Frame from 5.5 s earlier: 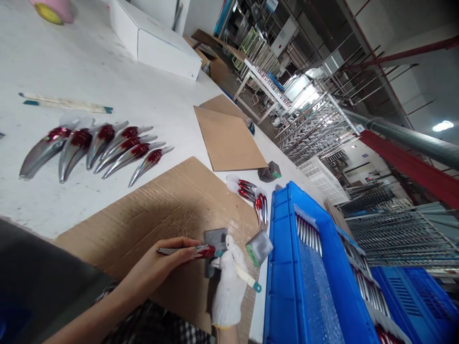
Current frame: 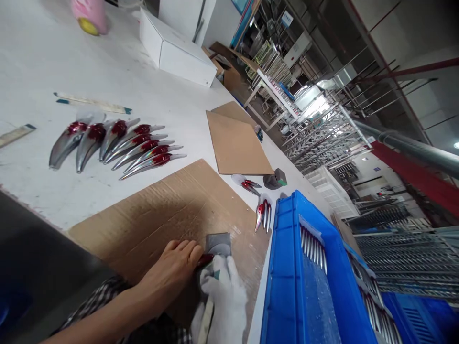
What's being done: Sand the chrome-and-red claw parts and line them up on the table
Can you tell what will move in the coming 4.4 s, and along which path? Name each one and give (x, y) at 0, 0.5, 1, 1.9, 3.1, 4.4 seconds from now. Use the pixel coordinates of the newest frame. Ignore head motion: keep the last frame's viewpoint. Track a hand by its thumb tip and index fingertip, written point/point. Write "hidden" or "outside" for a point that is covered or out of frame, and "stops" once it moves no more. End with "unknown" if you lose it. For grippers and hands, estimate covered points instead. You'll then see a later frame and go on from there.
chrome-and-red claw part: (201, 260) (203, 254) (202, 234) (202, 237) (189, 257) (191, 251)
teal-tipped sanding stick: hidden hidden (237, 290) (239, 289) (222, 270) (253, 253)
gray-and-green sanding sponge: hidden hidden (234, 258) (235, 257) (216, 236) (261, 236)
left hand: (196, 259)/(198, 264) (196, 251)/(200, 260) (201, 229)/(204, 238) (200, 231)/(207, 237) (188, 264)/(200, 263) (187, 257)/(189, 265)

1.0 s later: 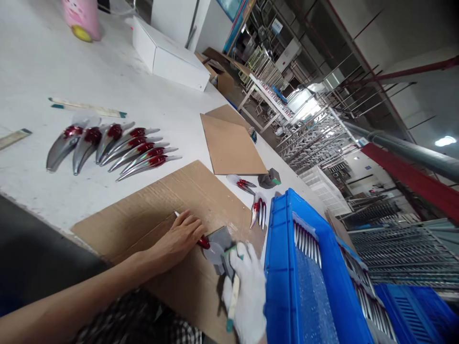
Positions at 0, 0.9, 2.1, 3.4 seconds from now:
chrome-and-red claw part: (198, 237) (198, 240) (185, 260) (188, 253)
teal-tipped sanding stick: (235, 290) (236, 289) (219, 271) (249, 252)
gray-and-green sanding sponge: (231, 259) (232, 257) (212, 237) (257, 235)
flat gray support block: (219, 248) (220, 249) (206, 253) (214, 250)
left hand: (197, 231)/(200, 241) (197, 234)/(204, 239) (185, 266)/(197, 265) (183, 260)/(185, 268)
right hand: (229, 280)/(229, 257) (231, 260)/(235, 241) (212, 256)/(208, 244) (236, 246)/(227, 239)

